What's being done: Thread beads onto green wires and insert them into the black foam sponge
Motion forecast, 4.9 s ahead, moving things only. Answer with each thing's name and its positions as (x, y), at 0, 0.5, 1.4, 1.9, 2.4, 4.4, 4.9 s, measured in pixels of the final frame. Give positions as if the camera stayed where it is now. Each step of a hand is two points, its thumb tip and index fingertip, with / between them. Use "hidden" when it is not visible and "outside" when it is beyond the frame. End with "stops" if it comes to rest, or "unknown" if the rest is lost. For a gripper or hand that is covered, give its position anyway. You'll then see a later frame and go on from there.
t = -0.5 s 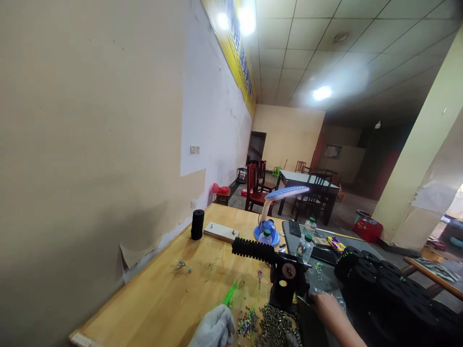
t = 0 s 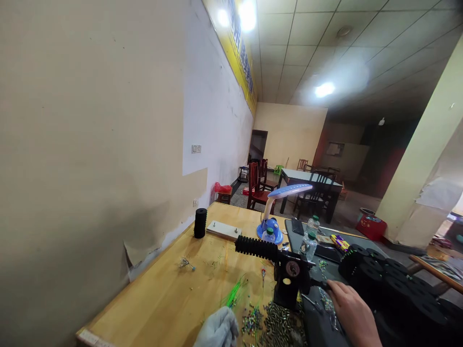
black winder crank handle: (324, 284) (314, 269) (312, 271) (321, 268) (324, 297) (323, 280) (313, 290)
right hand: (331, 289)/(324, 282) (310, 271)/(313, 270) (317, 275)/(311, 276) (326, 272)/(318, 269) (330, 302)/(323, 298) (328, 282)/(322, 277) (319, 292)/(311, 295)

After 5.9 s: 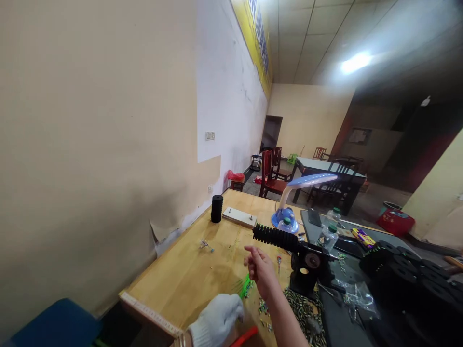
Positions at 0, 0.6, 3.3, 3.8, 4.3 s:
black winder crank handle: (336, 286) (336, 286) (335, 288) (335, 283) (342, 296)
left hand: (239, 309)/(240, 322) (211, 307)/(211, 312) unknown
right hand: (252, 247)/(247, 251) (256, 255)/(252, 265) (337, 293)/(330, 281) (342, 289)/(330, 282) (352, 305)/(340, 298)

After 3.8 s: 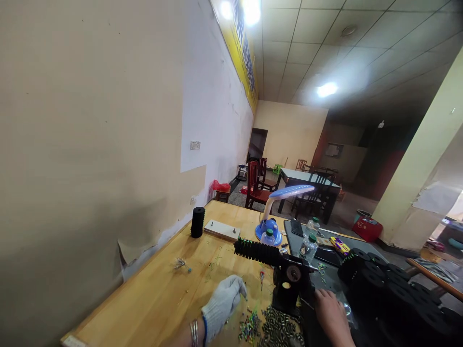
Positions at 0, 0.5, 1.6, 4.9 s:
black winder crank handle: (315, 295) (321, 308) (315, 268) hidden
left hand: (244, 276)/(243, 294) (243, 271)/(242, 286) (243, 266)/(241, 281) (232, 237)/(233, 242)
right hand: (322, 300)/(312, 294) (332, 317)/(321, 310) (321, 271)/(315, 267) unknown

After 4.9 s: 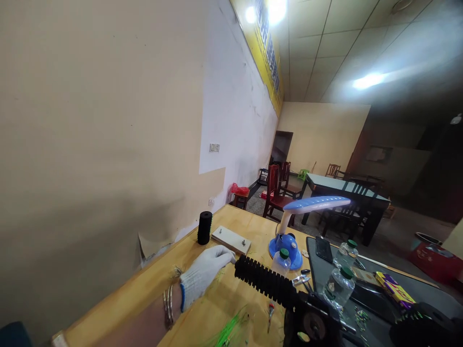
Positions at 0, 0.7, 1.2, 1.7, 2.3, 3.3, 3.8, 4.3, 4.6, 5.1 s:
black ribbed foam roller: (265, 280) (265, 280) (254, 271) (260, 277) stops

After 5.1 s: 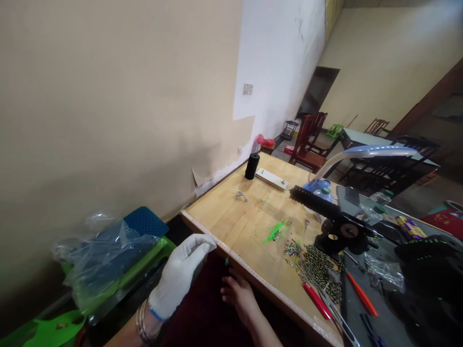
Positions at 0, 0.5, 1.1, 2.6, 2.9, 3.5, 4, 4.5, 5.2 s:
thin line with small green bead piece: (226, 261) (225, 263) (240, 285) hidden hidden (281, 261) (283, 261) (296, 259) hidden
left hand: (208, 244)/(212, 245) (207, 248)/(210, 249) (230, 281)/(240, 286) (275, 262)/(279, 270) (275, 258)/(278, 265) (277, 262)/(279, 270) (277, 262)/(282, 267) (287, 262)/(290, 273) (316, 212)/(314, 220)
right hand: (226, 280)/(228, 274) (227, 268)/(227, 269) (243, 285)/(243, 285) (291, 259)/(286, 262) (290, 259)/(287, 264) (285, 262)/(281, 267) (286, 263)/(282, 268) (300, 255)/(296, 260) (318, 202)/(313, 205)

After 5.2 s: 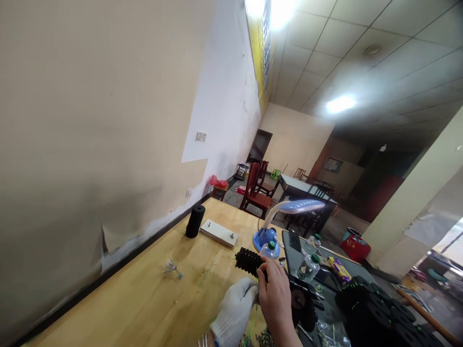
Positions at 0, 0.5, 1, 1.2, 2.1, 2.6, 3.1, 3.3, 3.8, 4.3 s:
thin line with small green bead piece: hidden hidden hidden hidden hidden hidden hidden (258, 257) (254, 268) (254, 268)
left hand: (261, 284)/(261, 296) (255, 282)/(254, 292) (254, 282)/(254, 292) (255, 284)/(256, 293) (256, 283)/(257, 290) (255, 278)/(255, 289) (257, 277)/(257, 289) (255, 277)/(258, 288) (246, 304)/(245, 284) (204, 322)/(213, 312)
right hand: (262, 269)/(259, 274) (257, 267)/(255, 270) (257, 268)/(256, 271) (259, 270)/(258, 272) (260, 266)/(257, 269) (259, 264)/(258, 267) (259, 262)/(259, 266) (259, 261)/(259, 265) (274, 294)/(271, 287) outside

